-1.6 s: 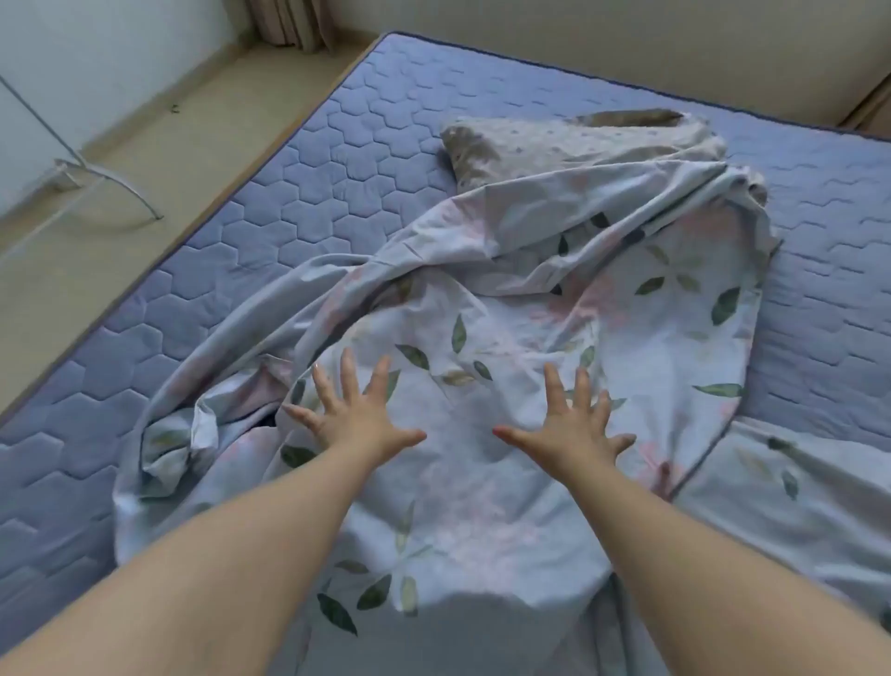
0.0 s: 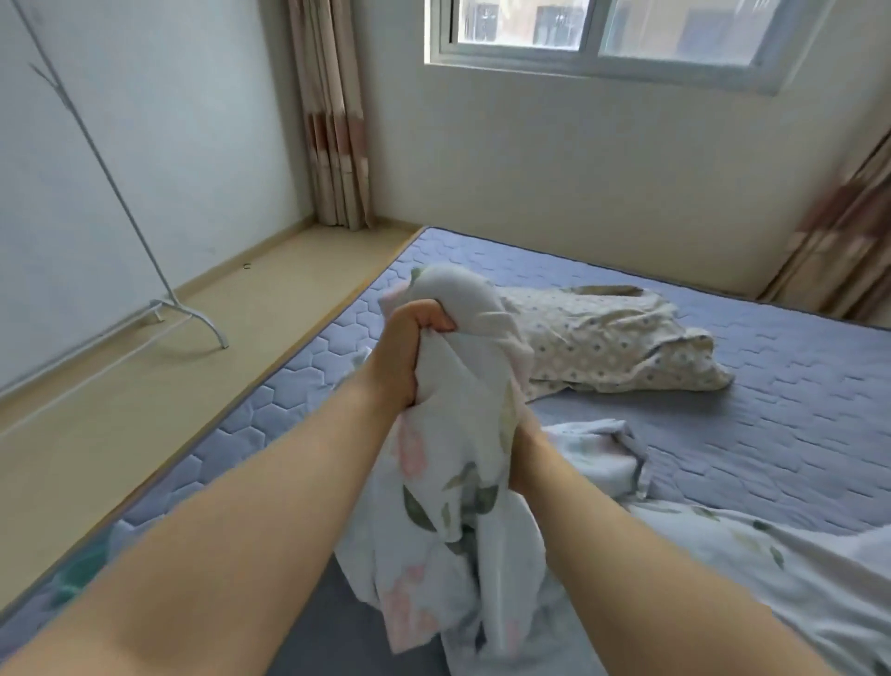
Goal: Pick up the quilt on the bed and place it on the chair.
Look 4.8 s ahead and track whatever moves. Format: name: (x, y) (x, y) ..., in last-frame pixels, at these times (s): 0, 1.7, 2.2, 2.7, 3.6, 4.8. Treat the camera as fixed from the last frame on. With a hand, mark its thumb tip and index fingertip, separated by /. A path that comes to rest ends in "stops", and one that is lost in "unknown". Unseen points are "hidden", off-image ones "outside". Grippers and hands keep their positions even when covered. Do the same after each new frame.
floral quilt: (452, 446) (496, 368) (490, 523) (487, 584) (473, 600) (18, 597)
left hand: (452, 335)/(462, 317) (392, 221)/(455, 246) unknown
right hand: (479, 394)/(457, 396) (701, 139)/(629, 128) unknown

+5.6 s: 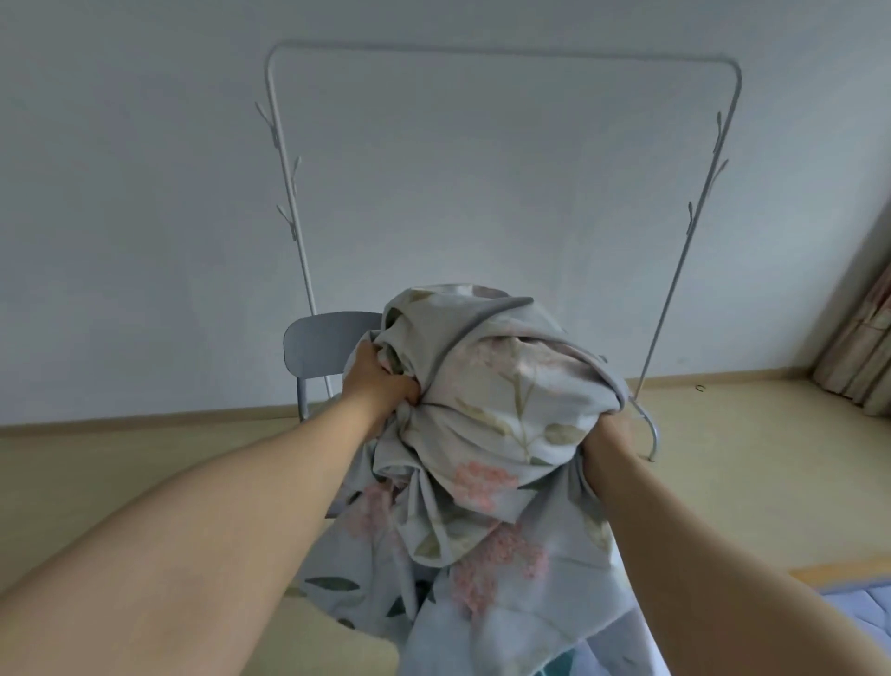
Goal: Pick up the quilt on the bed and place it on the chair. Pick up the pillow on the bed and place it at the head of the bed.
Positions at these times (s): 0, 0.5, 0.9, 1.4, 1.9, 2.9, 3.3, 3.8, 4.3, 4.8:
floral quilt: (487, 467) (386, 372) (356, 363) (358, 445) (374, 453) (374, 453) hidden hidden hidden hidden
left hand: (423, 390)/(395, 347) (316, 295)/(295, 273) (287, 290)/(272, 270) (326, 336)/(324, 338) (326, 333)/(329, 339) outside unknown
right hand: (586, 389)/(580, 394) (430, 288)/(430, 287) (384, 291)/(391, 291) (367, 340)/(363, 341) (354, 340)/(353, 332) outside unknown

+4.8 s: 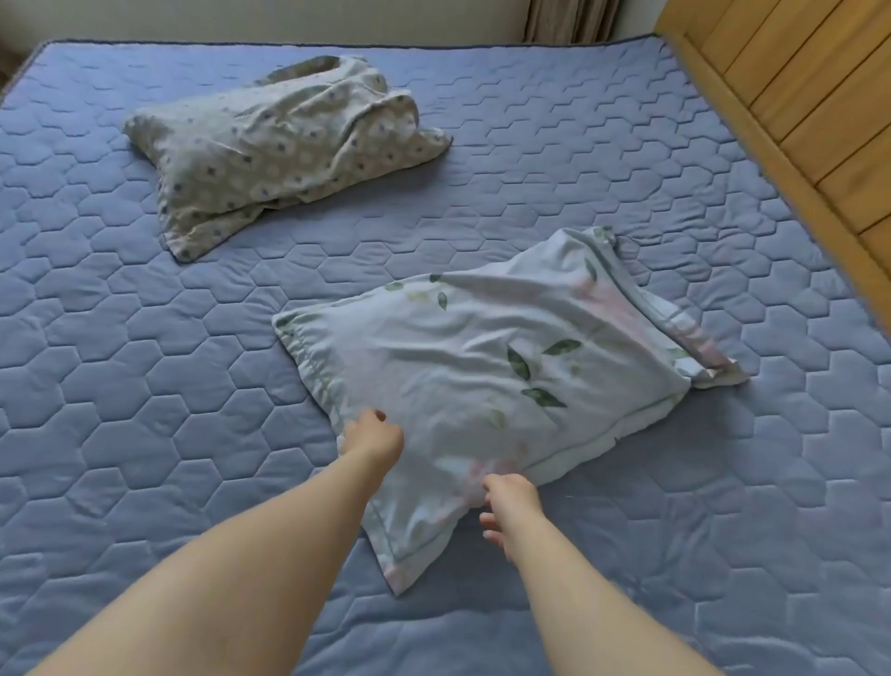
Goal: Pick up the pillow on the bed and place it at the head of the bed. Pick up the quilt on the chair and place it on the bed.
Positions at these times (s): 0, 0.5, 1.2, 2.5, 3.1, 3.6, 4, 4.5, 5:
pale blue leaf-print pillow: (494, 376) (509, 371) (551, 413) outside outside outside outside hidden hidden
left hand: (386, 429)/(379, 415) (411, 403)/(398, 415) (455, 363)/(341, 321) outside outside (786, 293)/(755, 254) (182, 499)/(219, 426) outside unknown
right hand: (484, 484)/(481, 486) (456, 398)/(473, 446) (626, 434)/(640, 404) outside outside (885, 349)/(853, 326) (320, 513)/(345, 455) outside unknown

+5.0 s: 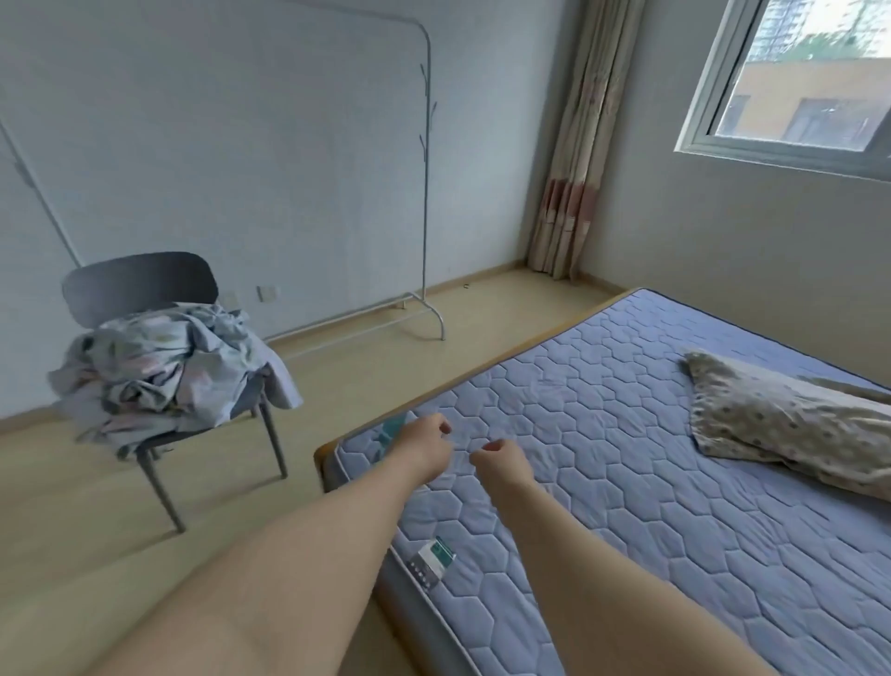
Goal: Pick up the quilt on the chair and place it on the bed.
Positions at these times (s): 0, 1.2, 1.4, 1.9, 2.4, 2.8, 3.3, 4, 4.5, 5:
floral quilt: (167, 369) (167, 369) (167, 369) (167, 369) (184, 373) (184, 373) (186, 331) (461, 298) (555, 528) (612, 561)
left hand: (439, 435)/(444, 427) (154, 309)/(161, 309) (137, 304)/(138, 302) (156, 320)/(133, 304) (155, 349)/(149, 348) (145, 336)/(149, 341) (144, 269)/(153, 264) (433, 165)/(440, 165) (557, 347)/(561, 335) (597, 429)/(598, 428)
right hand: (475, 457)/(474, 452) (195, 307)/(194, 298) (169, 301)/(172, 303) (179, 313)/(192, 295) (189, 339)/(200, 340) (188, 333)/(189, 336) (190, 280)/(194, 282) (483, 174)/(496, 169) (610, 371)/(646, 370) (628, 486)/(652, 501)

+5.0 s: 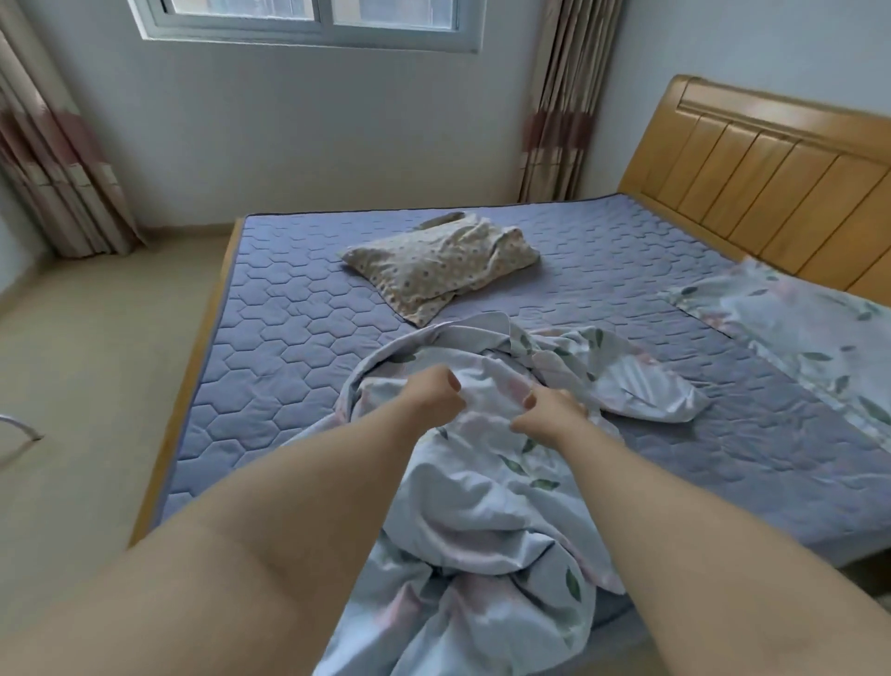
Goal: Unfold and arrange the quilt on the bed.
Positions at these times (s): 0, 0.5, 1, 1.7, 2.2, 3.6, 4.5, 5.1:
floral quilt: (487, 481) (487, 481) (468, 468) (491, 446) (571, 397) (581, 306) (587, 319) (594, 335)
left hand: (455, 399)/(462, 399) (547, 454)/(543, 457) (549, 521)/(532, 511) (615, 507)/(570, 457) (554, 284)/(586, 279) (644, 157)/(627, 134) (603, 205)/(602, 199) (667, 159)/(669, 145)
right hand: (513, 418)/(525, 409) (615, 463)/(613, 458) (612, 528)/(640, 522) (598, 426)/(583, 432) (638, 254)/(619, 261) (661, 129)/(661, 133) (696, 134)/(687, 133) (634, 185)/(653, 185)

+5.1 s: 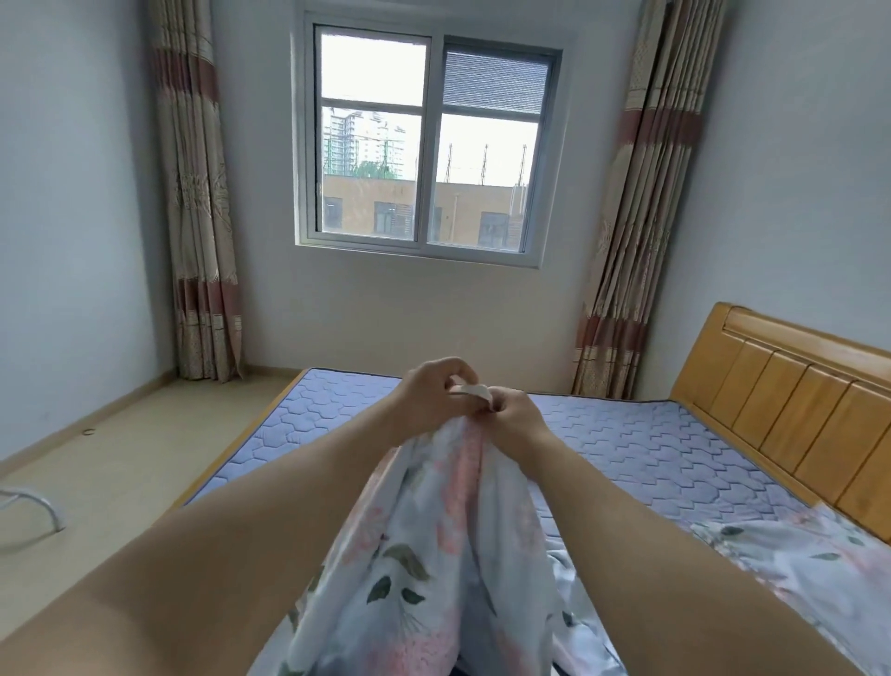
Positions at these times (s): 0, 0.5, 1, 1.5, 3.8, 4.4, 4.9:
floral quilt: (439, 557) (436, 531) (425, 534) (416, 528) (420, 484) (423, 529) (405, 499)
left hand: (482, 397)/(480, 386) (402, 372)/(412, 380) (397, 436)/(394, 448) (436, 364)/(418, 382) (435, 317)/(422, 309) unknown
right hand: (469, 413)/(469, 417) (516, 372)/(519, 361) (509, 371)/(495, 361) (482, 368)/(490, 378) (460, 465)/(454, 469) (438, 364)/(442, 361) (433, 427)/(430, 429)

